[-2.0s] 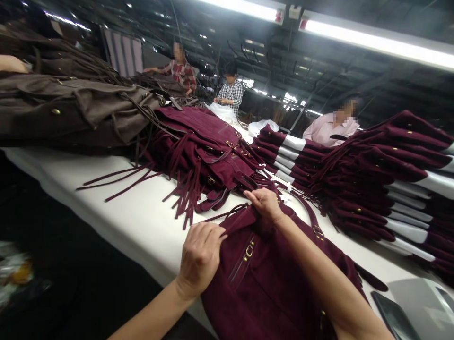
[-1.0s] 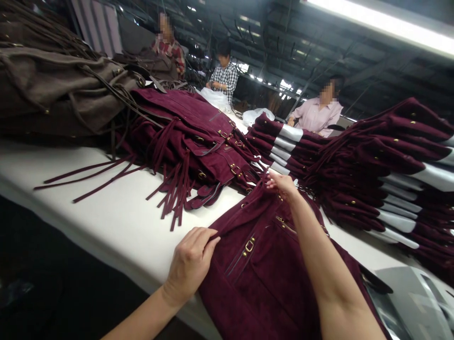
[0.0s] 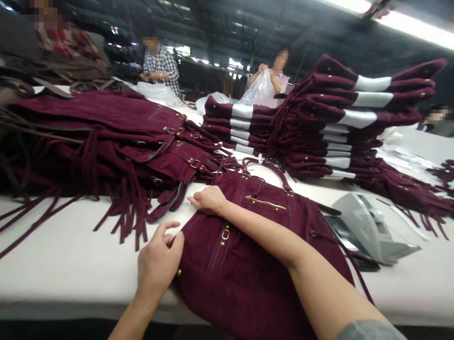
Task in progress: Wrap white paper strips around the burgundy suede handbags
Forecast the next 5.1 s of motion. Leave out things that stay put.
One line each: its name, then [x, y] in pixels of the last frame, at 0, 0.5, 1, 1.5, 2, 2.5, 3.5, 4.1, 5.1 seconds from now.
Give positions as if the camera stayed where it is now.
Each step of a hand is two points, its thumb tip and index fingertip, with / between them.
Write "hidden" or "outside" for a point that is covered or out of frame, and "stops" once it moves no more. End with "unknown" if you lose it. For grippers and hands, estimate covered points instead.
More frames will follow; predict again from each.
burgundy suede handbag: [257, 257] [247, 258] [240, 227] [242, 228] [236, 223] [233, 225] [241, 231] [233, 225] [237, 223]
right hand: [184, 200]/[197, 203] [193, 200]/[195, 197] [369, 292]/[359, 291] [364, 327]/[348, 279] [320, 336]/[334, 332] [331, 306]/[331, 320] [355, 335]/[355, 337] [355, 331]/outside [347, 266]/[335, 249]

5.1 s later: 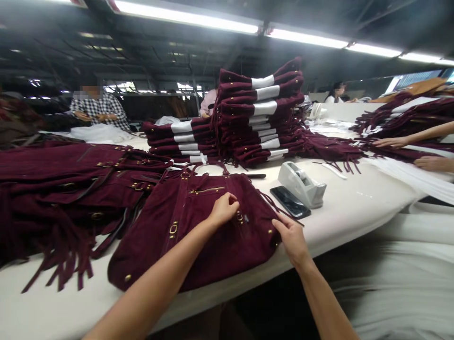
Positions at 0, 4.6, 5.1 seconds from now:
burgundy suede handbag: [197, 225] [225, 210] [225, 210]

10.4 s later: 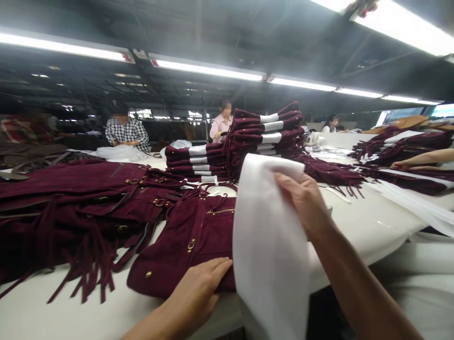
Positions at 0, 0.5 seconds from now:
white paper strip: [225, 265] [225, 255]
left hand: [214, 300]/[239, 264] [218, 243]/[218, 246]

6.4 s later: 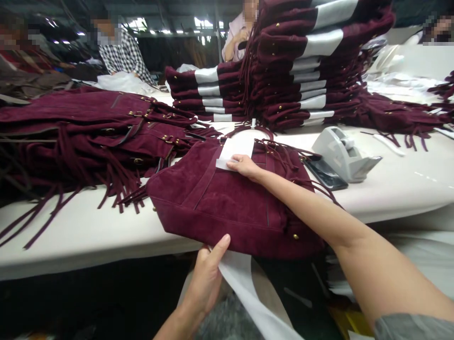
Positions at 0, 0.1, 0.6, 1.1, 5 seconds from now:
white paper strip: [245, 288] [243, 292] [224, 298] [234, 211] hidden
right hand: [224, 154]/[228, 157] [227, 164]/[231, 166] [228, 174]/[229, 174] [233, 170]/[236, 174] [293, 208]/[286, 200]

